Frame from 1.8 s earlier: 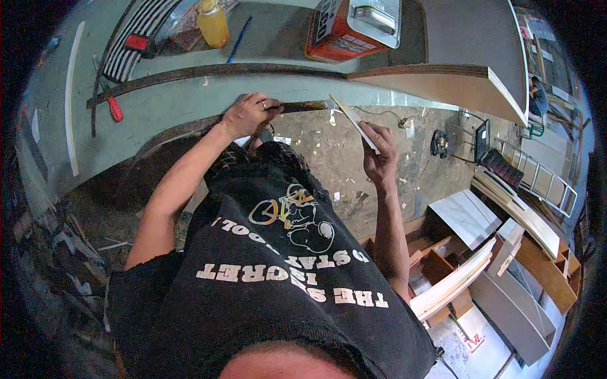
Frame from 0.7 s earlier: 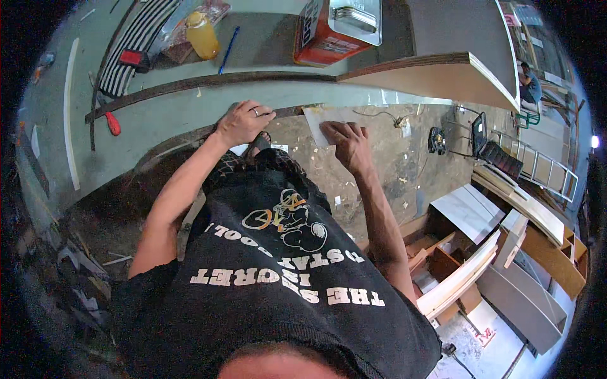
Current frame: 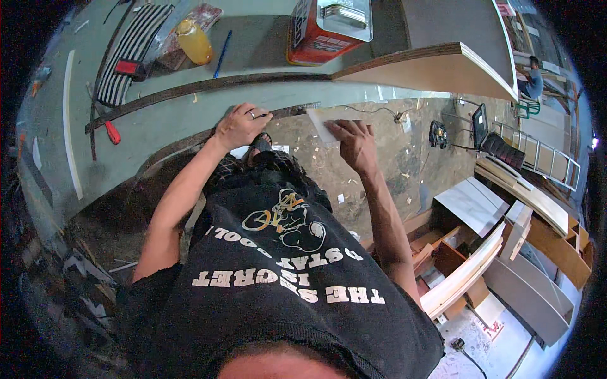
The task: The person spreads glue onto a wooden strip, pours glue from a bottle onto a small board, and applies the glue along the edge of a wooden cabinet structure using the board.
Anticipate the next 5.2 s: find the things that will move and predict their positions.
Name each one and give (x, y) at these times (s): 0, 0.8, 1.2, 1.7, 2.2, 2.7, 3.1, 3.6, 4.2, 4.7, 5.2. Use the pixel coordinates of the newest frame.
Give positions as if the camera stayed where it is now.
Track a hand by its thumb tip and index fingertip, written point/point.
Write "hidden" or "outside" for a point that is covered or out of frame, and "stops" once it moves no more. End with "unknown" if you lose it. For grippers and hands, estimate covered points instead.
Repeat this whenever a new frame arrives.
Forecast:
small glue spreader board: (327, 122) (318, 113) (319, 109) (314, 109) (298, 128) (299, 127) (300, 126) (299, 126) (276, 137) (297, 123) (286, 128)
long dark wooden strip: (212, 132) (212, 131) (212, 131) (213, 131) (214, 134) (204, 141) (170, 144) (188, 146) stops
left hand: (260, 128)/(269, 118) (261, 126)/(269, 116) (260, 129)/(270, 117) (261, 129)/(269, 117) (261, 126)/(266, 119) (192, 155)/(192, 138) (129, 167)/(121, 148) (230, 135)/(230, 120) (241, 128)/(242, 121) (239, 127)/(241, 121) (235, 127)/(239, 121)
right hand: (343, 137)/(330, 125) (333, 134)/(324, 117) (334, 130)/(325, 114) (330, 126)/(319, 112) (316, 144)/(299, 131) (319, 141)/(299, 130) (321, 139)/(304, 130) (319, 142)/(302, 129) (296, 154)/(276, 139) (314, 140)/(298, 127) (303, 145)/(285, 131)

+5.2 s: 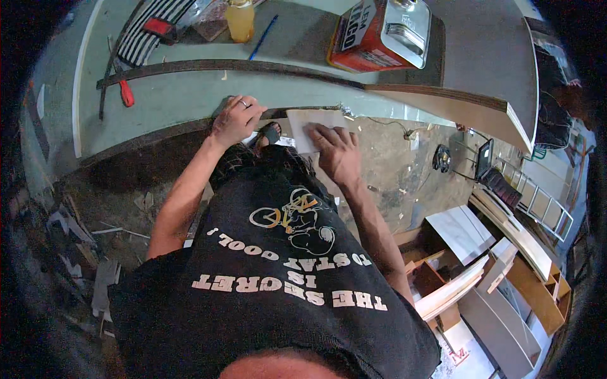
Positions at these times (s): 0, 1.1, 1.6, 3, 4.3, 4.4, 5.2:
small glue spreader board: (311, 127) (297, 131) (300, 126) (269, 133) (248, 133) (248, 132) (219, 138)
long dark wooden strip: (209, 123) (199, 124) (200, 122) (203, 122) (204, 123) (206, 124) (186, 128)
left hand: (258, 114)/(263, 109) (255, 120)/(259, 112) (255, 119)/(257, 114) (217, 124)/(217, 116) (192, 132)/(195, 124) (192, 132)/(196, 124) (168, 138)/(171, 129)
right hand: (325, 147)/(310, 130) (309, 153)/(294, 134) (312, 148)/(298, 131) (277, 158)/(265, 137) (252, 159)/(240, 139) (254, 155)/(241, 136) (222, 165)/(210, 143)

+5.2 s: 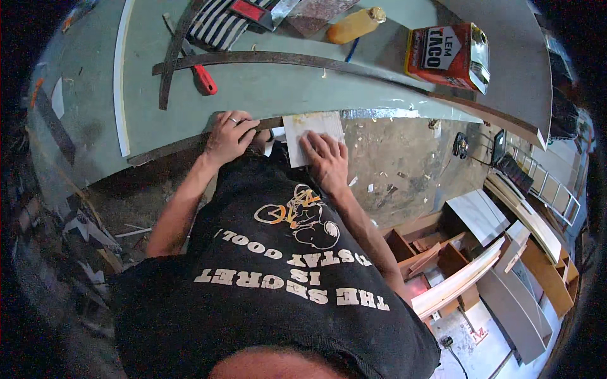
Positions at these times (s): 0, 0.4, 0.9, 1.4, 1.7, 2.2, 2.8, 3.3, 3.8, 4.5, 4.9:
small glue spreader board: (311, 134) (318, 128) (292, 137) (275, 147) (289, 138) (324, 175) (311, 159) (312, 160) (347, 158) (351, 169) (372, 164)
long dark wooden strip: (270, 122) (274, 120) (259, 117) (260, 107) (272, 107) (306, 102) (284, 101) (280, 98) (289, 88) stops
left hand: (252, 132)/(256, 122) (252, 131)/(255, 122) (234, 131)/(236, 123) (216, 128)/(217, 123) (226, 124)/(225, 120) (218, 133)/(219, 122) (217, 138)/(220, 123) (206, 138)/(208, 124) (185, 120)/(185, 109) (181, 99)/(179, 96) (229, 88)/(226, 79)
right hand: (313, 160)/(303, 138) (321, 155)/(312, 133) (299, 161)/(288, 141) (285, 163)/(272, 147) (301, 158)/(290, 149) (321, 188)/(326, 187) (317, 174)/(320, 163) (324, 178)/(322, 161) (346, 175)/(346, 156) (345, 188)/(345, 180) (372, 181)/(372, 166)

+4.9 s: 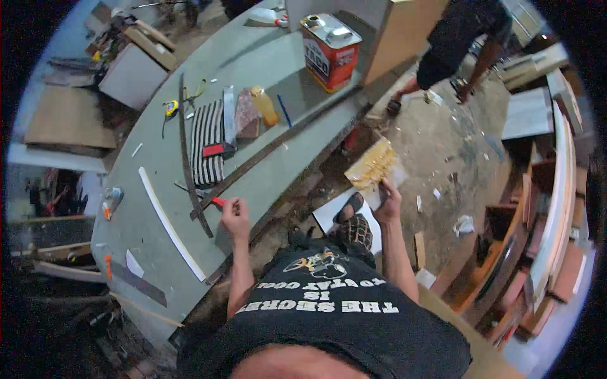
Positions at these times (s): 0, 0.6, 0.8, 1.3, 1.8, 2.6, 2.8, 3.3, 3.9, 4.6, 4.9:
small glue spreader board: (375, 168) (451, 156) (459, 160) (453, 125) (460, 114) (449, 94) (443, 89) (457, 68) (460, 67) (466, 69) (467, 70)
plastic bottle of yellow glue: (265, 106) (250, 116) (255, 109) (393, 64) (446, 68) (484, 51) (483, 52) (495, 29) (498, 28) (509, 35) (501, 34)
left hand: (242, 199)/(237, 195) (262, 120)/(251, 121) (262, 114)/(251, 121) (381, 98)/(372, 82) (424, 87)/(420, 70) (462, 70)/(443, 55) (459, 62)/(432, 51) (470, 17)/(451, 8) (475, 14)/(461, 3) (488, 20)/(475, 5) (480, 19)/(465, 6)
right hand: (385, 179)/(379, 170) (460, 166)/(457, 157) (461, 166)/(457, 157) (457, 131)/(453, 126) (463, 116)/(457, 112) (454, 94)/(448, 94) (451, 89)/(442, 89) (464, 68)/(454, 66) (467, 67)/(458, 65) (473, 68)/(463, 66) (473, 69)/(463, 68)

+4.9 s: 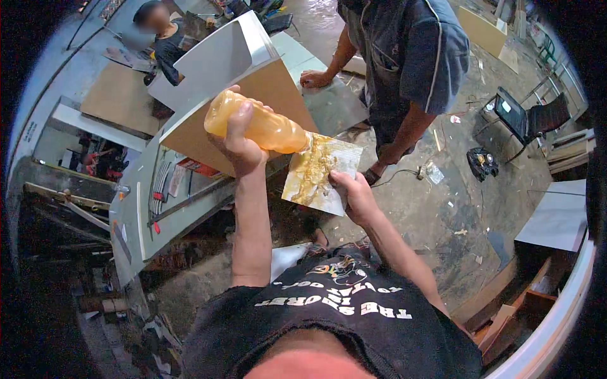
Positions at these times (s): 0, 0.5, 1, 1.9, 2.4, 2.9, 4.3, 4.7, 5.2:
small glue spreader board: (322, 173) (319, 174) (319, 173) (320, 175) (321, 177) (321, 177) (390, 64) (403, 81) (393, 91)
plastic bottle of yellow glue: (257, 124) (252, 127) (248, 128) (247, 125) (242, 127) (249, 138) (175, 203) (161, 187) (174, 165)
left hand: (239, 106)/(232, 88) (223, 103)/(223, 93) (207, 101)/(210, 96) (211, 98)/(218, 93) (195, 112)/(201, 112) (205, 131)/(215, 128) (189, 219)/(195, 209) (173, 205)/(175, 194) (185, 172)/(185, 170)
right hand: (333, 173)/(324, 169) (332, 173)/(321, 169) (329, 175)/(321, 170) (327, 176)/(321, 172) (330, 177)/(323, 172) (327, 182)/(322, 179) (401, 75)/(395, 70) (411, 103)/(418, 94) (397, 103)/(399, 96)

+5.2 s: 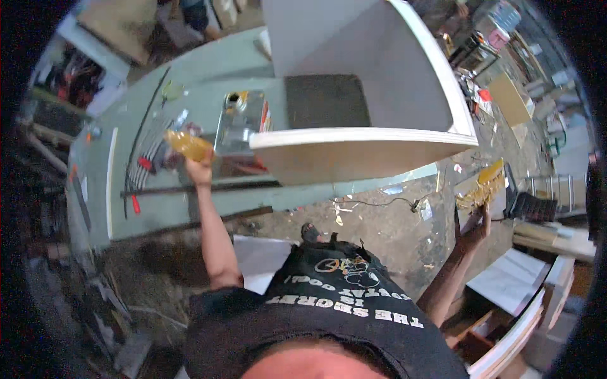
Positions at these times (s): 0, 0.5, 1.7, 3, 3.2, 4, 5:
small glue spreader board: (480, 191) (486, 156) (466, 137) (479, 146) (475, 141) (480, 154) (434, 158)
plastic bottle of yellow glue: (190, 146) (193, 153) (199, 156) stops
left hand: (197, 153)/(195, 148) (194, 157)/(199, 147) (203, 193)/(189, 194) (206, 212)/(198, 210) (211, 208)/(204, 205) (214, 204)/(206, 201) (223, 213)/(217, 209)
right hand: (480, 207)/(480, 196) (497, 173)/(496, 156) (486, 143)/(470, 131) (505, 157)/(491, 145) (502, 153)/(488, 140) (501, 165)/(486, 150) (463, 171)/(449, 153)

